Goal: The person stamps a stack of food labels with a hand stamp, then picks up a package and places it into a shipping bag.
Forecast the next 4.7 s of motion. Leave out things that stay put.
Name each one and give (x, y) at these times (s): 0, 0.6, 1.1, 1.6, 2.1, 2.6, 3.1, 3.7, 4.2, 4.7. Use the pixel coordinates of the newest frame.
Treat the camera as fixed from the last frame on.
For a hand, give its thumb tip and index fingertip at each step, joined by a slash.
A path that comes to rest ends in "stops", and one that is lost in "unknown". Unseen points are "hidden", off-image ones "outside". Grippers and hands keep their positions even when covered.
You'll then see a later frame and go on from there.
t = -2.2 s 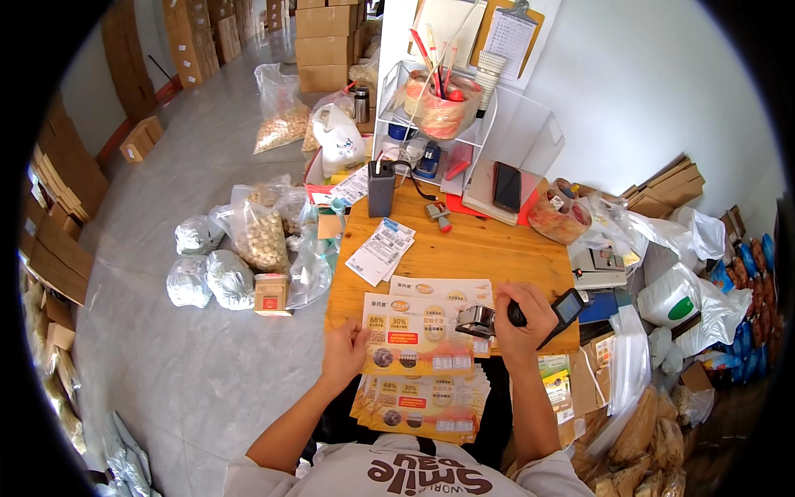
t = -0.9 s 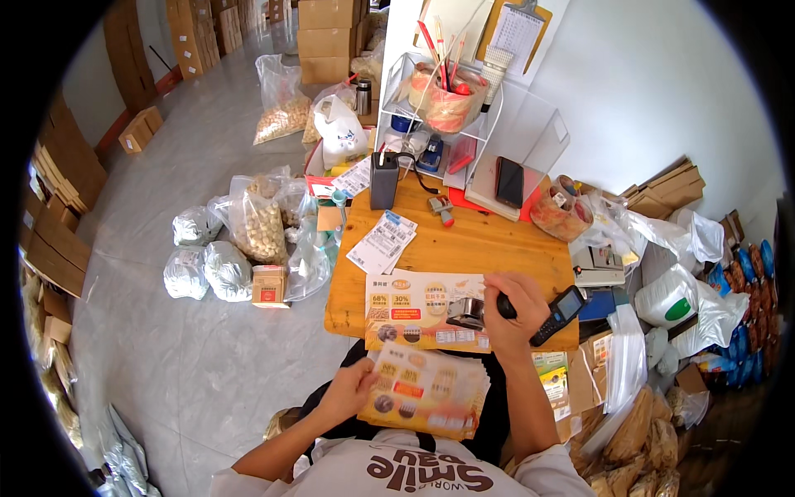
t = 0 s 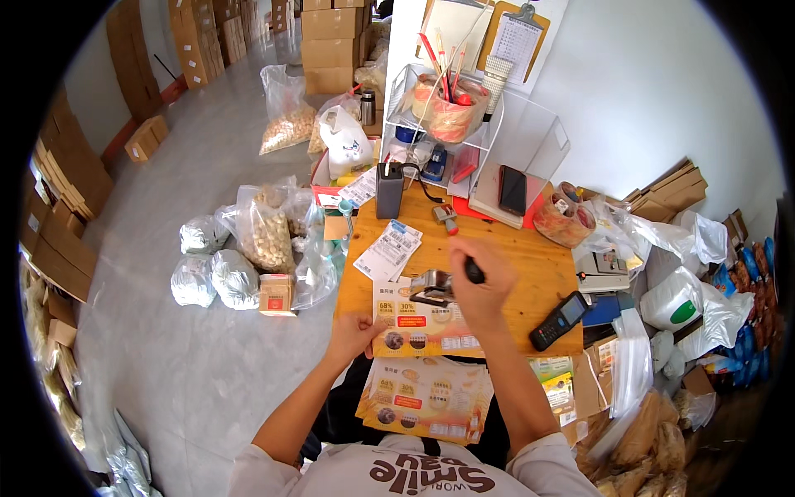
metal hand stamp with black knob: (446, 281) (482, 305) (437, 294) (477, 329) (488, 356) (487, 362) (468, 315) (433, 285) (487, 331) (500, 334)
yellow printed food label: (425, 399) (438, 386) (442, 318) (442, 318) (446, 321) (440, 314) (439, 316) hidden hidden hidden
yellow printed food label: hidden hidden hidden hidden (429, 399) (429, 399) (427, 389) (441, 317) (441, 317) hidden
yellow printed food label: hidden hidden hidden hidden hidden hidden hidden (428, 398) (428, 398) (431, 336)
left hand: (383, 326)/(378, 335) (398, 380)/(394, 382) (397, 320)/(382, 323) (397, 316)/(383, 316) (401, 323)/(392, 325) (386, 321)/(384, 322) (386, 387)/(378, 388) (397, 323)/(384, 327) (387, 319)/(382, 321) (378, 334)/(375, 336)
right hand: (456, 254)/(453, 246) (492, 279)/(491, 274) (442, 272)/(438, 267) (491, 302)/(491, 295) (502, 339)/(501, 331) (502, 341)/(502, 333) (477, 292)/(476, 286) (435, 265)/(433, 262) (499, 305)/(497, 298) (520, 309)/(520, 302)

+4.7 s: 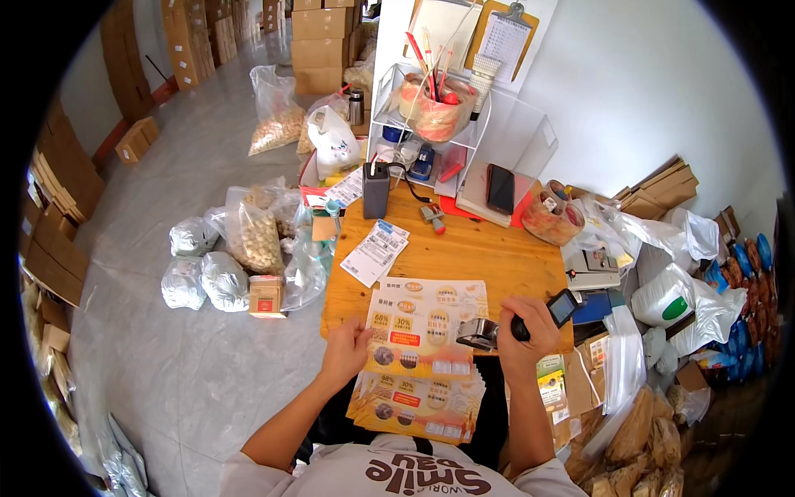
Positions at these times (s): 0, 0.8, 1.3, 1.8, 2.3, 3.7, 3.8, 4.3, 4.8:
metal hand stamp with black knob: (489, 332) (424, 287) (475, 338) (483, 368) (488, 377) (443, 290) (429, 286) (443, 284) (483, 326)
yellow printed food label: (420, 334) (430, 317) (430, 317) (430, 317) (430, 317) hidden hidden hidden hidden
yellow printed food label: hidden (412, 398) (412, 398) (412, 398) (414, 399) (429, 312) (429, 312) (429, 312) hidden
yellow printed food label: hidden hidden hidden hidden hidden (421, 396) (421, 396) (421, 396) (424, 323)
left hand: (368, 333)/(365, 335) (390, 318)/(375, 323) (381, 319)/(372, 320) outside (376, 348)/(368, 368) (367, 352)/(356, 358) (375, 334)/(362, 335) (381, 316)/(367, 312) (376, 325)/(374, 326)
right hand: (509, 307)/(508, 300) (429, 267)/(427, 264) (491, 314)/(487, 308) (502, 346)/(499, 343) (506, 357)/(504, 353) (447, 270)/(447, 265) (433, 265)/(433, 260) (454, 262)/(451, 255) (499, 301)/(500, 293)

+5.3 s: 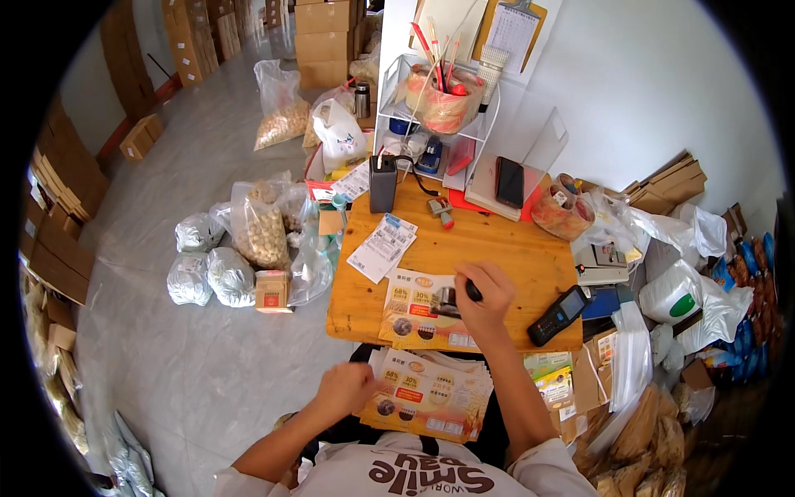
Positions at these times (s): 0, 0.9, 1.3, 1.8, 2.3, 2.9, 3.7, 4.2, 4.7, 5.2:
metal hand stamp with black knob: (456, 297) (482, 311) (472, 292) (428, 287) (487, 315) (481, 306) (449, 280) (486, 305) (424, 283) (481, 292)
yellow printed food label: (424, 394) (421, 395) (431, 377) (434, 311) (434, 311) (434, 311) hidden hidden hidden hidden
yellow printed food label: hidden hidden hidden (425, 397) (425, 397) (431, 375) (432, 310) hidden hidden hidden
yellow printed food label: hidden hidden hidden hidden hidden hidden (429, 399) (424, 333) (430, 314) (430, 314)
left hand: (384, 380)/(369, 383) (382, 309)/(374, 310) (386, 366)/(382, 366) (403, 311)/(385, 302) (388, 303)/(379, 301) (382, 365)/(376, 358) (393, 306)/(381, 307) (378, 331)/(377, 334) (387, 312)/(370, 316) (384, 308)/(374, 311)
right hand: (462, 273)/(462, 267) (495, 279)/(495, 272) (481, 266)/(480, 259) (432, 267)/(430, 263) (506, 285)/(504, 277) (493, 281)/(493, 274) (462, 253)/(459, 246) (500, 277)/(501, 270) (427, 263)/(424, 257) (496, 262)/(495, 251)

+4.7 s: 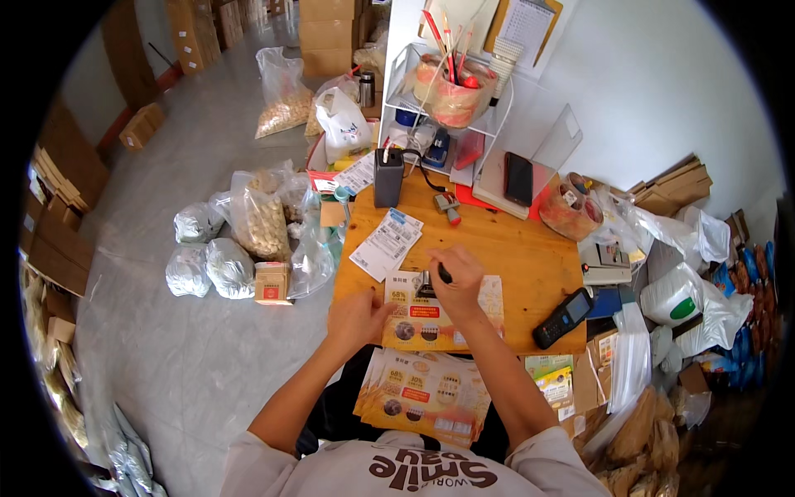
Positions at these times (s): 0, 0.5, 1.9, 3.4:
metal hand stamp with black knob: (432, 281) (494, 295) (449, 277) (430, 282)
left hand: (393, 308)/(375, 311) (389, 303)/(379, 306) (388, 305)/(376, 308) (377, 330)/(365, 327)
right hand: (436, 260)/(433, 254) (510, 265)/(510, 253) (458, 253)/(455, 243) (436, 257)/(433, 253)

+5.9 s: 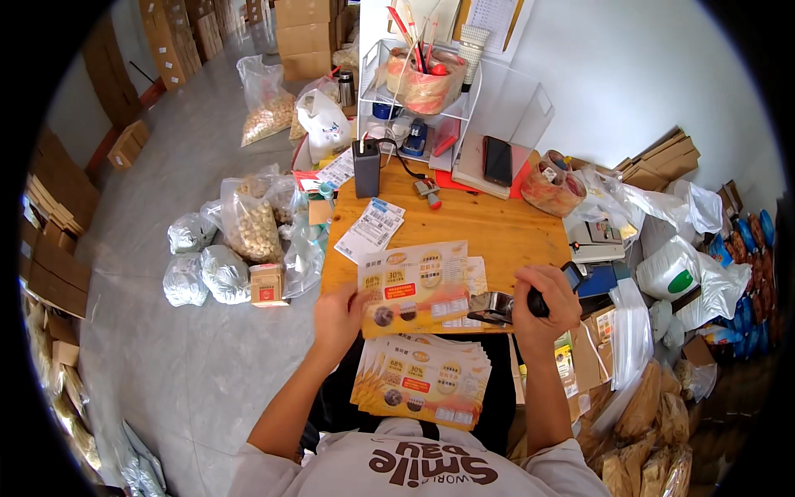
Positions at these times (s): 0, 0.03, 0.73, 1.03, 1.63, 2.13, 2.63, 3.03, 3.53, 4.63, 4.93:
metal hand stamp with black knob: (504, 307) (502, 305) (415, 268) (436, 264) (488, 299) (507, 299) (468, 288) (417, 263) (436, 260) (421, 262) (417, 266)
yellow printed food label: hidden hidden hidden hidden (425, 380) (408, 291) (419, 292) (419, 292) (419, 292) hidden hidden
yellow printed food label: hidden hidden hidden hidden hidden hidden (410, 377) (408, 377) (408, 377) (404, 284) (419, 291)
left hand: (368, 297)/(363, 299) (369, 304)/(365, 306) (387, 299)/(367, 297) (379, 298)/(364, 294) (370, 295)/(363, 298) (355, 307)/(349, 303) (362, 349)/(354, 342) (380, 294)/(366, 288) (375, 290)/(364, 286) (372, 306)/(349, 276) (390, 311)/(375, 270)
right hand: (522, 278)/(524, 270) (519, 277)/(521, 269) (418, 248)/(415, 241) (448, 235)/(444, 224) (506, 270)/(504, 259) (529, 269)/(528, 263) (480, 260)/(478, 253) (419, 243)/(416, 235) (447, 231)/(443, 221) (428, 237)/(426, 229) (418, 243)/(414, 236)

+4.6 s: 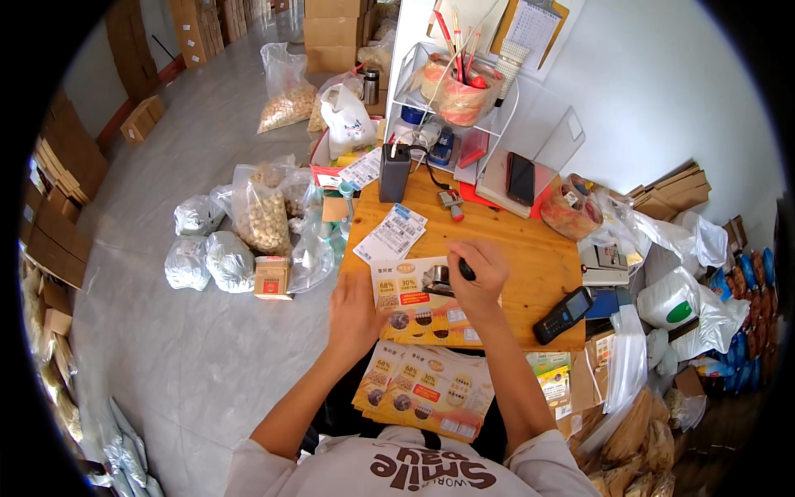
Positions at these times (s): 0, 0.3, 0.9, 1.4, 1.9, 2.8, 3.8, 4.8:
metal hand stamp with black knob: (446, 277) (439, 280) (455, 279) (480, 297) (448, 284) (503, 323) (501, 366) (502, 365)
yellow printed food label: (427, 297) (442, 306) (442, 306) (442, 306) hidden hidden hidden hidden
yellow printed food label: hidden hidden hidden (427, 374) (451, 309) stops
yellow printed food label: hidden hidden hidden hidden hidden (431, 396) (431, 396) (441, 319)
left hand: (386, 314)/(367, 282) (403, 320)/(393, 278) (393, 298)/(383, 272) (381, 361)/(382, 360) (401, 315)/(383, 301) (390, 313)/(374, 296) outside (394, 345)/(401, 350)
right hand: (455, 252)/(455, 245) (442, 256)/(440, 250) (466, 255)/(464, 246) (494, 272)/(494, 264) (453, 262)/(452, 258) (520, 298)/(521, 289) (518, 343)/(523, 339) (519, 341)/(520, 338)

